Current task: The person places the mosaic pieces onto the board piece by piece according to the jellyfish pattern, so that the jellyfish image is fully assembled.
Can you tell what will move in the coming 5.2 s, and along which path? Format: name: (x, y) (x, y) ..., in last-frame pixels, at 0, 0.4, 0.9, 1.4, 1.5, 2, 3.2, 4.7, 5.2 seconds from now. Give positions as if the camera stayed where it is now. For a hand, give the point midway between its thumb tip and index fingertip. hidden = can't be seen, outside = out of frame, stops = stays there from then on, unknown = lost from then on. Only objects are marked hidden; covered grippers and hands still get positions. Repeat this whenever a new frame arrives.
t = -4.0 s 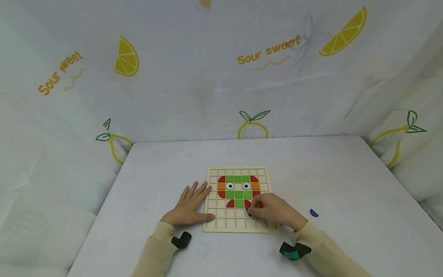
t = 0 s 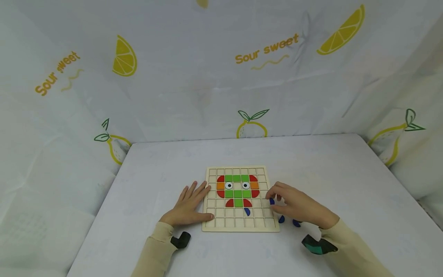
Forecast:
blue semicircle mosaic piece: (272, 202) (259, 204) (250, 218) stops
right hand: (274, 206) (261, 209) (253, 223) (253, 227) (253, 227) (253, 226) (256, 220) (286, 224) (286, 217)

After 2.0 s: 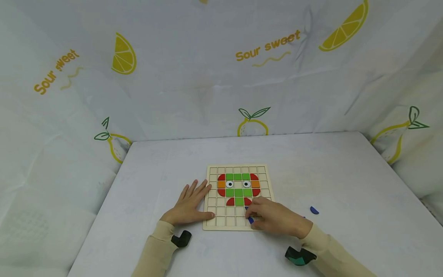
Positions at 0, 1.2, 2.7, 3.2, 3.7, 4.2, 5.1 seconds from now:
blue semicircle mosaic piece: (283, 219) (283, 219) (283, 219) (281, 215) (266, 197) (259, 185) (240, 201)
right hand: (254, 225) (257, 219) (287, 223) (287, 216) (273, 199) (263, 186) (244, 200)

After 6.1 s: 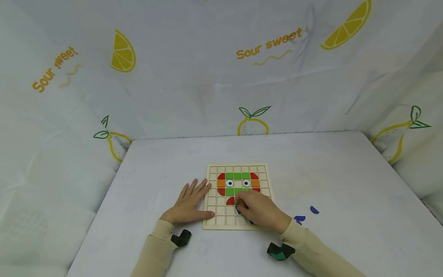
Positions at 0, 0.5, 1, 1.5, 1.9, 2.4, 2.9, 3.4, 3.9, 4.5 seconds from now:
blue semicircle mosaic piece: (300, 218) (300, 218) (300, 218) (300, 218) (300, 218) (299, 215) (298, 212) (280, 192) (253, 185) (245, 191)
right hand: (241, 208) (247, 197) (269, 195) (295, 207) (304, 218) (302, 219) (301, 215) (285, 195) (259, 189) (249, 193)

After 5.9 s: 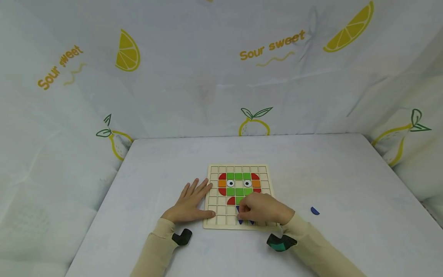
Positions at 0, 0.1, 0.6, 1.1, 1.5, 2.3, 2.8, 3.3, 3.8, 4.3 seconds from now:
blue semicircle mosaic piece: (315, 211) (315, 211) (315, 211) (315, 211) (315, 211) (315, 211) (315, 211) (315, 211) (314, 210) (302, 200)
right hand: (244, 220) (244, 221) (245, 221) (259, 198) (282, 185) (315, 168) (325, 194) (320, 213) (319, 213) (307, 201)

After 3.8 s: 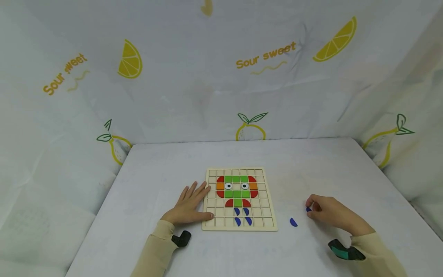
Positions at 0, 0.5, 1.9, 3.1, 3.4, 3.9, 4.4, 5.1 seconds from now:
blue semicircle mosaic piece: (309, 209) (296, 200) (237, 185) (230, 212) stops
right hand: (313, 212) (301, 201) (241, 185) (231, 210) (231, 210) (232, 210) (233, 201) (253, 180)

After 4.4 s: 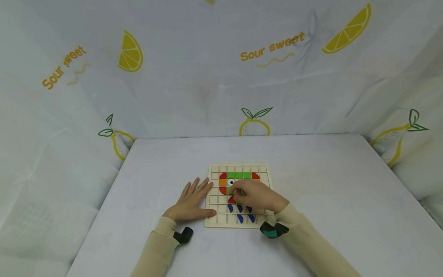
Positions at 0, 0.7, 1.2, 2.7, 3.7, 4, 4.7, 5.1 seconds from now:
blue semicircle mosaic piece: (297, 221) (297, 221) (297, 221) (296, 219) (270, 200) (260, 200) (245, 199) (237, 203)
right hand: (236, 198) (257, 178) (277, 186) (302, 224) (274, 202) (266, 202) (249, 200) (242, 204)

